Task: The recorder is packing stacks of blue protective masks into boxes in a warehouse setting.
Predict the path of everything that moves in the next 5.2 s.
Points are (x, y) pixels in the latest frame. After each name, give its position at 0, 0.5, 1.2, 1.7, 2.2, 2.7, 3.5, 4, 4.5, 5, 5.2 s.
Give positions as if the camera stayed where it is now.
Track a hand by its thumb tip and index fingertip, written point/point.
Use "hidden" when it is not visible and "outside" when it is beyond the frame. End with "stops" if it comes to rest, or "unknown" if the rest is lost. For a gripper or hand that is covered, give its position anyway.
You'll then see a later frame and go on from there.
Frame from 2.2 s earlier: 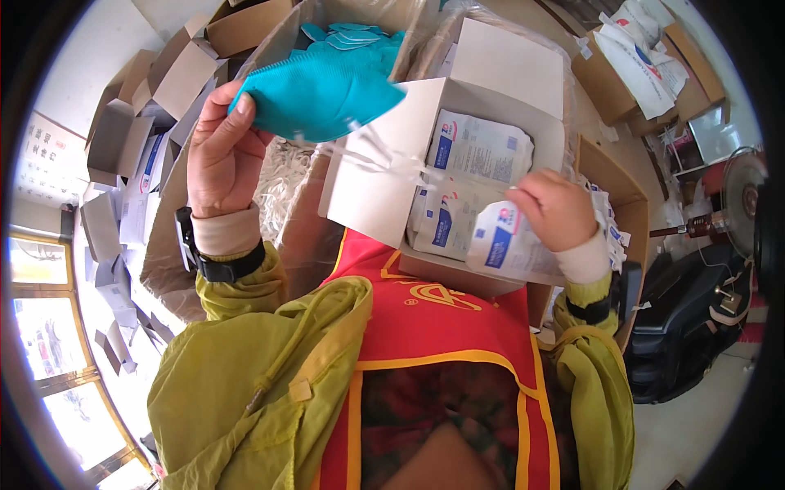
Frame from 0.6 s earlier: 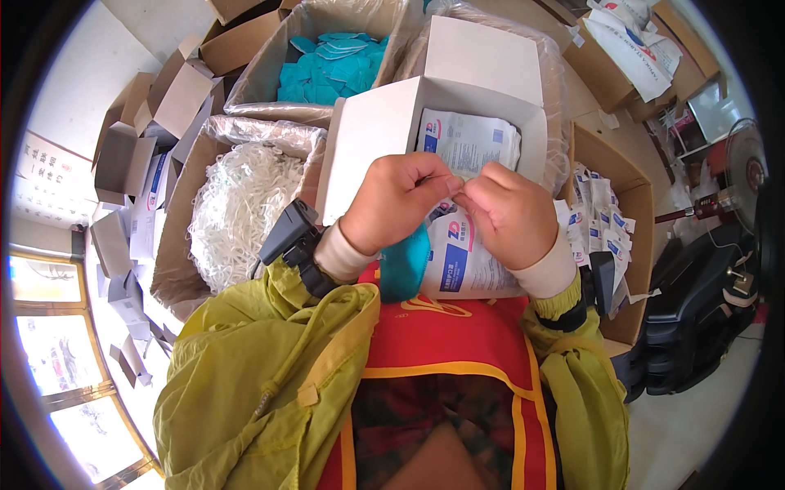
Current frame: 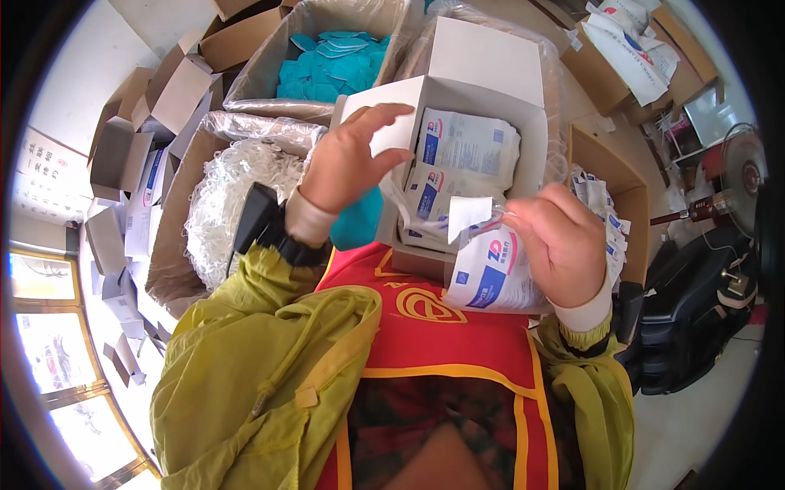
bunch of teal folded masks: (357, 220) (371, 275) (335, 222) (376, 208) (249, 196) (346, 218) (360, 229) (395, 248) (412, 233) (372, 225) (348, 258)
bunch of white printed mask wrappers: (493, 267) (455, 277) (482, 263) (449, 277) (471, 231) (469, 235) (464, 234) (482, 264) (469, 293) (490, 284) (490, 277)
left hand: (400, 143)/(399, 131) (432, 220)/(438, 210) (369, 139)/(373, 132) (340, 111)/(359, 152) (209, 94)/(220, 128) (375, 126)/(355, 154) (402, 149)/(381, 166) (460, 189)/(464, 182) (442, 138)/(439, 152) (420, 162)/(425, 145) (408, 193)/(430, 154)
right hand: (511, 226)/(516, 223) (476, 223)/(479, 225) (479, 185)/(488, 183) (431, 204)/(446, 202) (454, 188)/(457, 178) (452, 196)/(456, 181) (455, 192)/(455, 180) (487, 194)/(492, 190) (480, 237)/(484, 238) (523, 244)/(529, 239) (522, 232)/(526, 229)

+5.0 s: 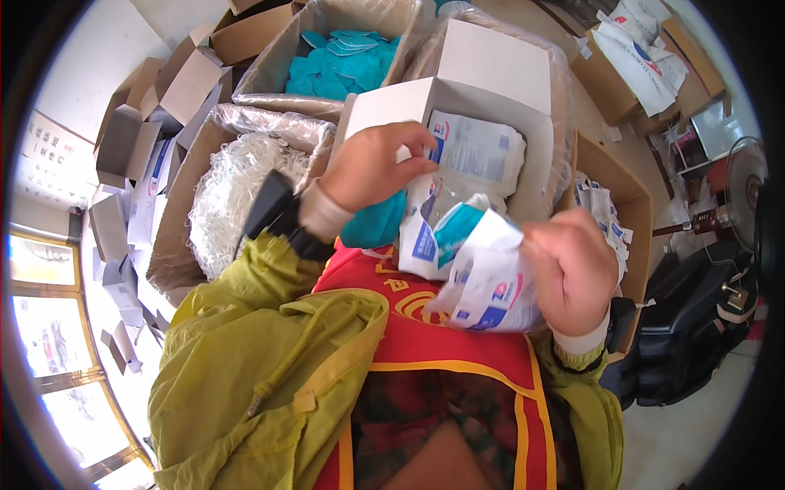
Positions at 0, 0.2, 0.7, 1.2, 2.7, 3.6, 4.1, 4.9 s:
bunch of teal folded masks: (374, 222) (349, 251) (340, 226) (299, 165) (405, 222) (379, 265) (283, 166) (345, 227)
bunch of white printed mask wrappers: (488, 282) (489, 275) (552, 275) (482, 239) (473, 293) (491, 275) (541, 230) (478, 248)
left hand: (424, 161)/(429, 145) (411, 190)/(435, 153) (353, 137)/(361, 121) (258, 110)/(275, 107) (440, 142)/(438, 157) (437, 217)/(440, 206) (264, 114)/(263, 106) (385, 148)/(380, 146)
right hand: (522, 243)/(529, 239) (522, 232)/(526, 229) (598, 222)/(598, 223) (461, 183)/(470, 178) (486, 248)/(484, 245) (517, 218)/(522, 219) (574, 166)/(575, 173) (456, 194)/(465, 186)

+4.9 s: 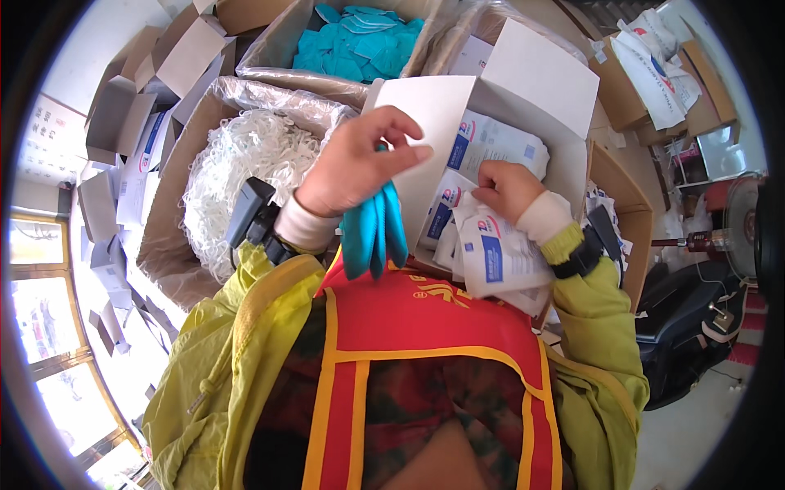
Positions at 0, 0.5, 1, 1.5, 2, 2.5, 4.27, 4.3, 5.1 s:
bunch of teal folded masks: (372, 230) (440, 255) (437, 217) (424, 259) (495, 268) (509, 186) (473, 279) (475, 276) (561, 121)
bunch of white printed mask wrappers: (497, 255) (524, 287) (522, 321) (536, 306) (567, 328) (626, 248) (630, 255) stops
left hand: (424, 148)/(416, 144) (505, 193)/(496, 191) (487, 137)/(473, 151) (494, 218)/(519, 193) (504, 216)/(516, 209) (490, 148)/(488, 145) (463, 306)/(466, 230) (468, 298)/(467, 221) (568, 189)/(564, 145)
right hand: (480, 197)/(489, 190) (519, 210)/(537, 205) (547, 300)/(549, 297) (570, 272)/(573, 267) (604, 292)/(602, 295) (656, 248)/(654, 247) (481, 321)/(492, 253) (484, 312)/(496, 245) (606, 174)/(624, 85)

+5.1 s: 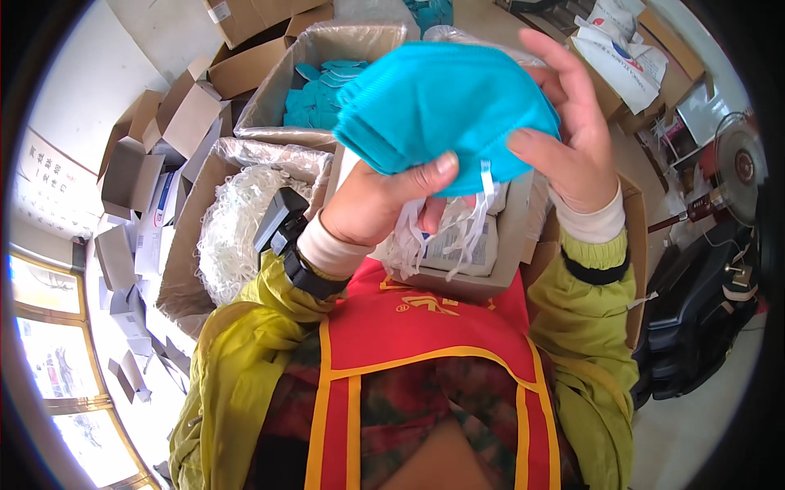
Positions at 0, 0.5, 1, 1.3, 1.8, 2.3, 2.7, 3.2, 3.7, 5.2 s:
bunch of teal folded masks: (448, 116) (318, 54) (364, 96) (451, 292) (444, 297) (442, 301) (387, 286) (363, 245) (415, 298) (373, 246)
left hand: (462, 164)/(470, 136) (290, 79)/(353, 74) (314, 127)/(386, 135) (401, 270)/(452, 250) (397, 270)/(428, 255) (394, 276)/(424, 257) (361, 269)/(378, 237) (327, 225)/(346, 191) (383, 275)/(420, 264) (342, 223)/(350, 197)
right hand: (496, 143)/(498, 67) (501, 192)/(485, 185) (459, 240)/(446, 246) (477, 229)/(463, 231) (472, 255)/(460, 234) (470, 261)/(463, 247) (514, 311)/(525, 300) (585, 256)/(577, 271) (486, 175)/(464, 189) (555, 311)/(557, 311)

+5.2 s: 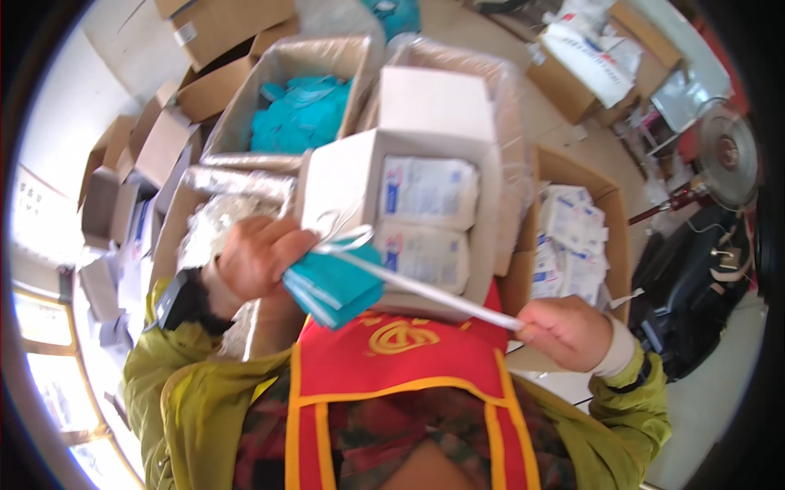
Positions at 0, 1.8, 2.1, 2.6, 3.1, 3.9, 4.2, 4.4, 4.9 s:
bunch of teal folded masks: (334, 282) (256, 77) (398, 307) (326, 244) (297, 125) (321, 46) (320, 97) (360, 293) (311, 205)
left hand: (301, 261)/(306, 236) (249, 76)/(276, 88) (365, 292)/(386, 256) (274, 227)/(274, 207) (292, 134)/(300, 116) (308, 53)/(333, 63) (287, 112)/(315, 105) (344, 272)/(358, 232) (272, 181)/(277, 157)
right hand: (524, 335)/(527, 334) (409, 263)/(401, 282) (458, 268)/(453, 285) (535, 326)/(532, 337) (505, 201)/(498, 232) (404, 250)/(383, 277) (436, 244)/(432, 279) (439, 275)/(434, 304) (519, 344)/(515, 367)

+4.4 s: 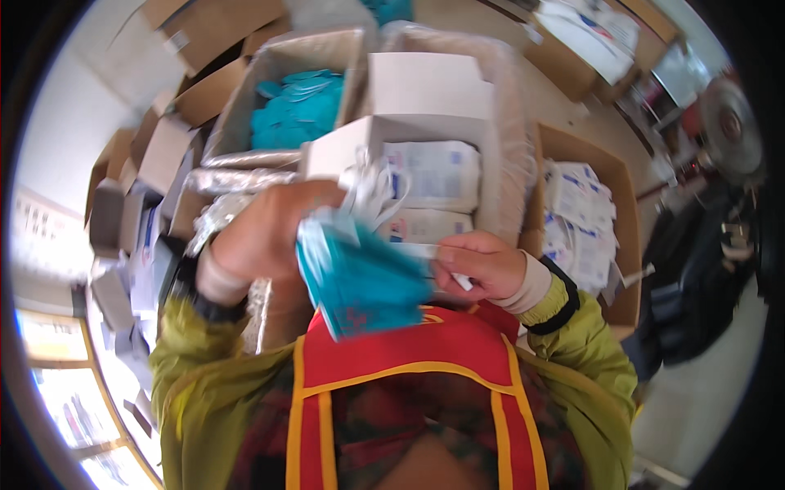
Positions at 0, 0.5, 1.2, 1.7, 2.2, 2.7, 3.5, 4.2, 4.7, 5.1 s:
bunch of teal folded masks: (359, 276) (313, 193) (356, 169) (440, 217) (472, 155) (459, 173) (429, 250) (282, 272) (406, 133) (415, 188)
left hand: (343, 256)/(354, 214) (272, 172)/(275, 148) (350, 179)/(353, 156) (423, 222)/(435, 199) (425, 214)/(408, 134) (403, 196)/(439, 168) (428, 262)/(433, 234) (268, 329)/(268, 312) (365, 191)/(377, 168) (392, 217)/(397, 193)
right hand: (441, 254)/(438, 285) (528, 325)/(525, 349) (590, 361)/(577, 363) (578, 277)/(578, 253) (494, 158)/(482, 135) (505, 149)/(446, 152) (453, 262)/(442, 233) (546, 352)/(541, 346) (457, 171)/(426, 175) (473, 235)/(449, 230)

